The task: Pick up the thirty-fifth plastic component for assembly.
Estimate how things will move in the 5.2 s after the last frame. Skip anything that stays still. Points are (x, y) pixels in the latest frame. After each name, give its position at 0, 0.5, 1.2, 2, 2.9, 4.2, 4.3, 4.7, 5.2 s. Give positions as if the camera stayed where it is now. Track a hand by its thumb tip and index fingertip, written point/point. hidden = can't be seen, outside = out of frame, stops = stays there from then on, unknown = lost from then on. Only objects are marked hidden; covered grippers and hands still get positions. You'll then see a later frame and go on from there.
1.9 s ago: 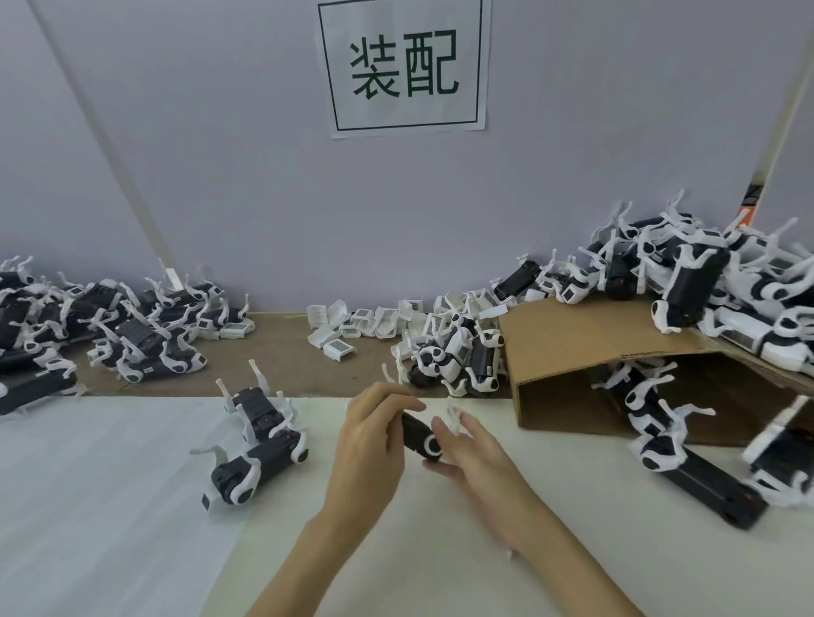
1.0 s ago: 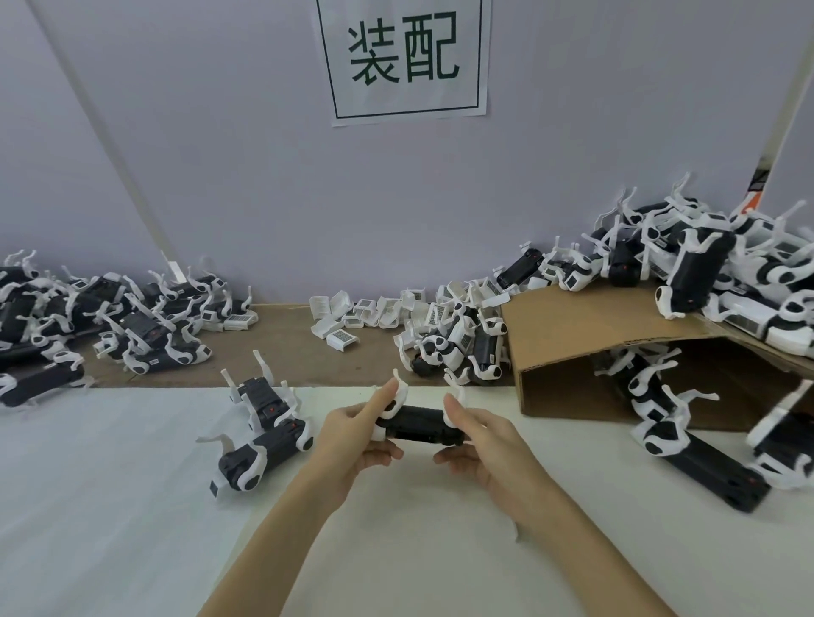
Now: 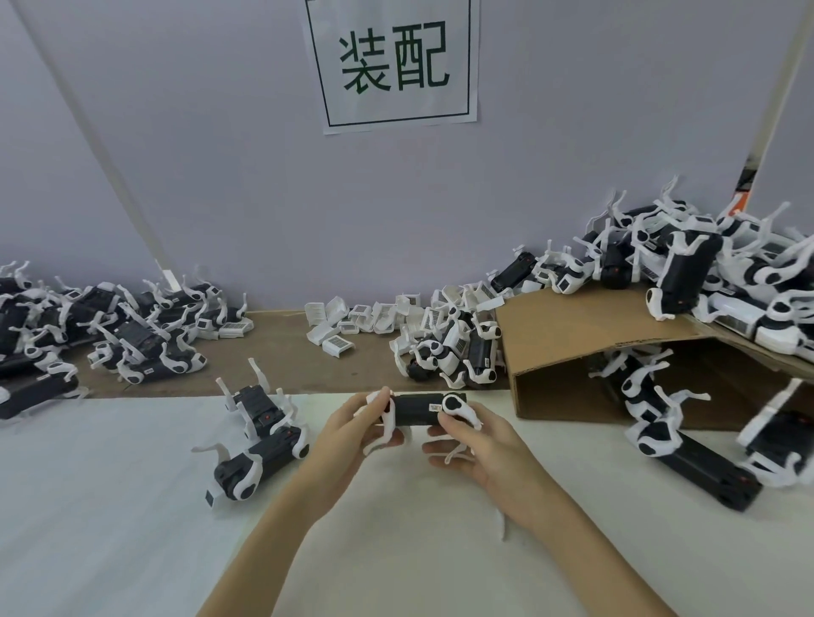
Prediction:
black and white robot dog toy: (417, 410) (432, 429) (386, 438) (404, 426) (381, 418) (390, 415) (397, 419) (420, 439) (424, 443)
white plastic cover with grille: hidden hidden hidden hidden hidden (417, 347) (444, 369) (447, 404) (492, 401)
left hand: (388, 392)/(399, 401) (433, 411)/(441, 382) (329, 363)/(374, 397) (354, 367)/(382, 394) (365, 392)/(367, 422) (361, 401)/(366, 421) (365, 403)/(369, 423) (376, 391)/(396, 415) (379, 390)/(398, 419)
right hand: (439, 412)/(434, 409) (404, 442)/(409, 408) (371, 489)/(400, 402) (399, 439)/(415, 430) (440, 388)/(404, 409) (411, 355)/(422, 333) (441, 377)/(453, 357) (447, 414)/(457, 396) (471, 393)/(470, 393)

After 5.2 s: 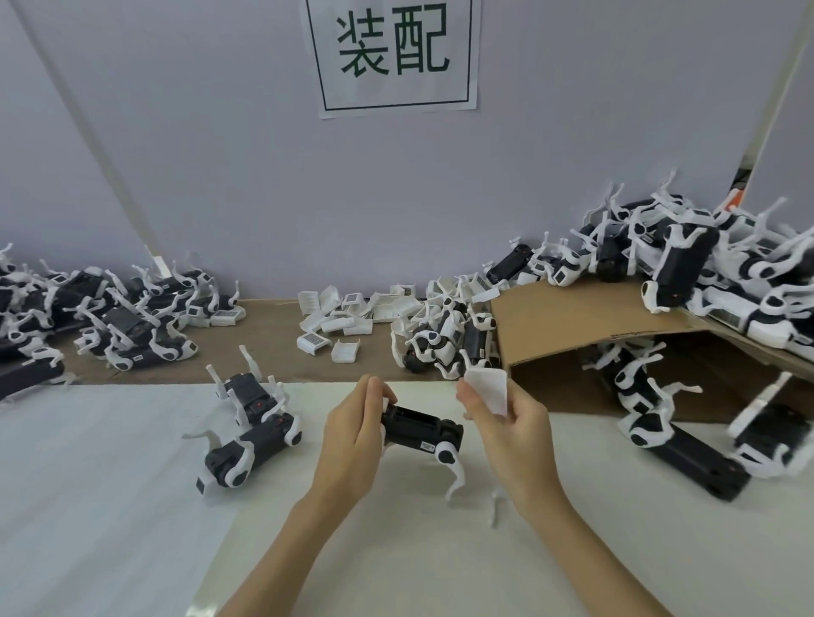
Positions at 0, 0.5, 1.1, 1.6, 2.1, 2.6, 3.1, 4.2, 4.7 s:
black and white robot dog toy: (418, 431) (422, 433) (413, 430) (417, 434) (416, 430) (418, 422) (417, 414) (422, 413) (435, 424)
white plastic cover with grille: (487, 391) (481, 394) (420, 424) (420, 421) (417, 419) (425, 416) (421, 420) (431, 413) (443, 420)
left hand: (374, 378)/(393, 408) (380, 382)/(395, 412) (366, 376)/(394, 393) (378, 377)/(401, 396) (404, 384)/(403, 399) (407, 391)/(393, 406) (412, 423)/(404, 367) (415, 398)/(411, 398) (422, 405)/(429, 384)
right hand: (467, 382)/(465, 382) (475, 397)/(483, 403) (414, 441)/(409, 390) (414, 452)/(409, 392) (409, 446)/(414, 385) (415, 431)/(411, 411) (428, 431)/(430, 397) (434, 416)/(432, 406) (454, 407)/(430, 435)

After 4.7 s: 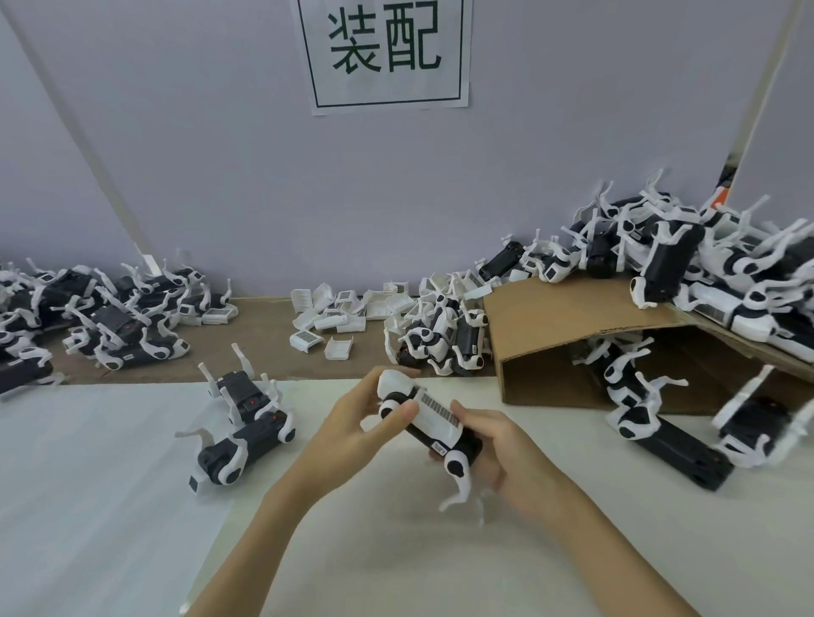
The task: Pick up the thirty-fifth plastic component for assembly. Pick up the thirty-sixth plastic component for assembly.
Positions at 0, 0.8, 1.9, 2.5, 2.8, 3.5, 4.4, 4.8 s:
black and white robot dog toy: (244, 447) (244, 447) (244, 447) (226, 446) (255, 440) (410, 419) (423, 390) (433, 405)
left hand: (415, 401)/(422, 380) (385, 357)/(409, 382) (344, 397)/(337, 383) (290, 388)/(291, 392) (307, 396)/(328, 380) (379, 364)/(368, 348) (400, 408)/(404, 351) (392, 375)/(411, 353)
right hand: (447, 402)/(423, 430) (415, 429)/(422, 384) (458, 375)/(437, 384) (448, 395)/(426, 405) (445, 404)/(424, 415) (434, 395)/(435, 388) (455, 378)/(438, 365) (482, 369)/(450, 383)

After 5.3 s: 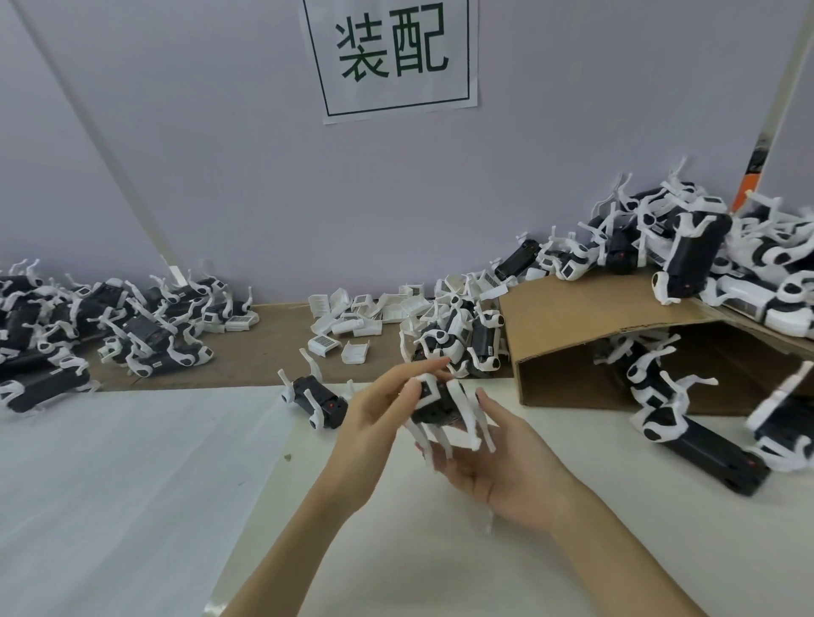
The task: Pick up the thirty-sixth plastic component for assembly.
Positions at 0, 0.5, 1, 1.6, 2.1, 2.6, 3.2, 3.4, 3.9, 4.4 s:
black and white robot dog toy: (441, 402) (437, 386) (407, 396) (376, 426) (392, 416) (366, 406) (370, 399) (376, 406) (409, 437) (438, 439)
white plastic cover with grille: (355, 352) (355, 352) (355, 352) (355, 352) (355, 352) (355, 352) (370, 351) (400, 349) (505, 418) (475, 414)
left hand: (417, 372)/(439, 356) (383, 361)/(412, 352) (391, 368)/(401, 386) (313, 352)/(364, 389) (377, 362)/(384, 402) (333, 364)/(371, 389) (338, 366)/(371, 388) (346, 366)/(376, 394) (376, 376)/(404, 415) (391, 370)/(422, 419)
right hand: (464, 390)/(426, 417) (478, 381)/(447, 390) (432, 409)/(433, 389) (398, 469)/(393, 396) (416, 437)/(425, 388) (373, 370)/(365, 357) (372, 350)/(373, 351) (412, 341)/(408, 338) (514, 395)/(494, 392) (460, 414)/(461, 397)

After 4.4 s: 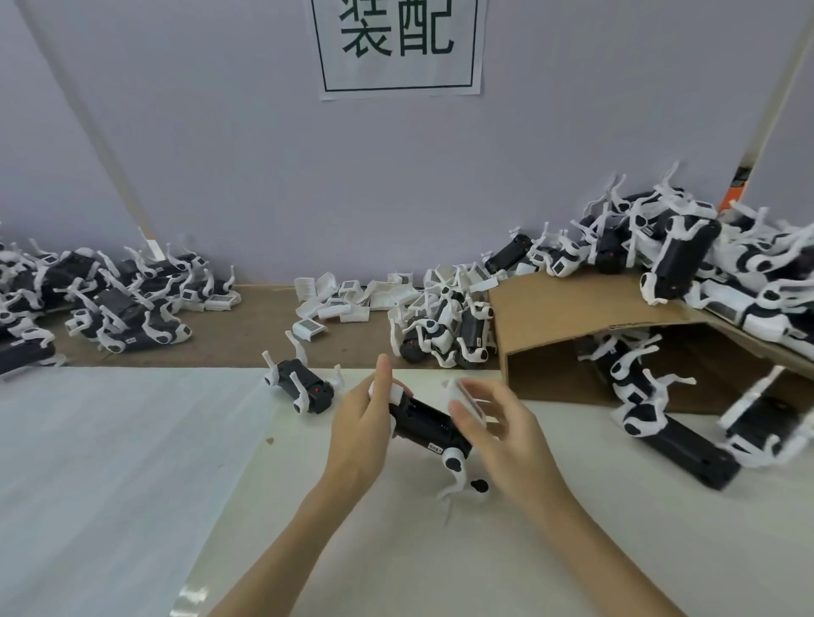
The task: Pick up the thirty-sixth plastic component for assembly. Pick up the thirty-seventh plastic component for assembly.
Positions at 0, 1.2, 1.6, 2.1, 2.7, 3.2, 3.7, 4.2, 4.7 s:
black and white robot dog toy: (429, 426) (438, 414) (436, 433) (439, 413) (436, 413) (443, 408) (450, 407) (459, 407) (436, 402)
white plastic cover with grille: (466, 403) (445, 406) (442, 423) (443, 421) (439, 409) (447, 401) (460, 402) (448, 399) (436, 395)
left hand: (383, 355)/(411, 407) (418, 364)/(410, 411) (420, 391)/(425, 395) (441, 428)/(430, 387) (429, 379)/(425, 408) (427, 373)/(436, 420) (457, 403)/(444, 397) (440, 375)/(454, 392) (412, 382)/(422, 371)
right hand: (451, 403)/(453, 386) (432, 438)/(448, 398) (453, 409)/(426, 414) (442, 433)/(448, 398) (441, 440)/(444, 374) (454, 432)/(459, 382) (444, 432)/(461, 369) (459, 429)/(459, 376) (456, 410)/(446, 379)

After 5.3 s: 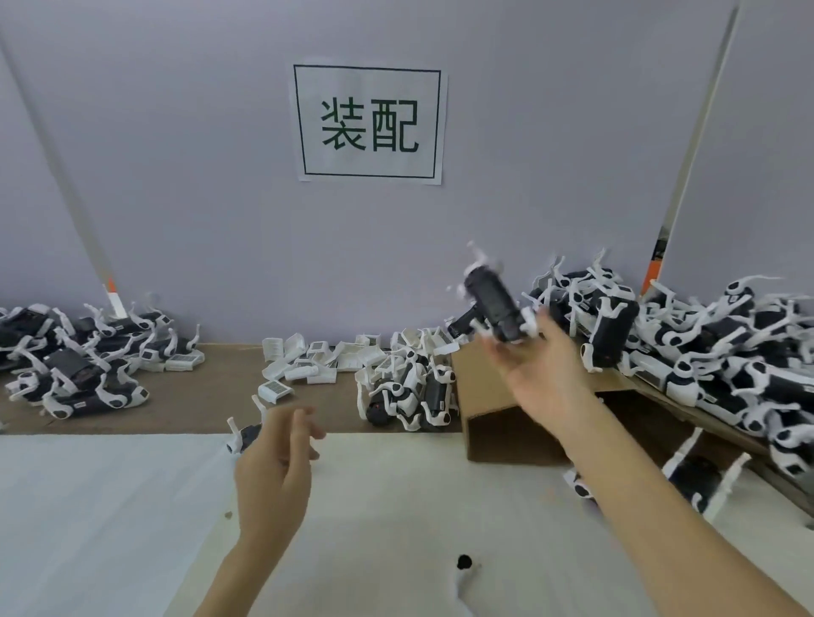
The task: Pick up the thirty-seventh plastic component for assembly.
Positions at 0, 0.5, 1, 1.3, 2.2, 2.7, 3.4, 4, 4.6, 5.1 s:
black and white robot dog toy: (496, 303) (662, 303) (662, 303) (662, 303) (662, 303) (662, 303) (662, 303) (662, 303) (662, 303) hidden
black and white robot dog toy: (249, 439) (272, 451) (404, 475) (399, 462) (420, 462) (405, 453) (426, 458) (406, 480) (387, 475) (374, 478)
left hand: (299, 416)/(312, 420) (295, 463)/(273, 453) (379, 459)/(386, 455) (349, 412)/(370, 425) (386, 489)/(388, 427) (374, 441)/(380, 420) (379, 437)/(415, 459) (370, 433)/(402, 425) (387, 499)/(378, 439) (351, 411)/(361, 427)
right hand: (529, 309)/(498, 323) (457, 441)/(424, 449) (439, 438)/(410, 440) (440, 440)/(415, 443) (447, 460)/(431, 455) (424, 457)/(429, 422) (399, 485)/(420, 447) (391, 502)/(398, 449) (396, 517)/(412, 447) (394, 479)/(399, 475)

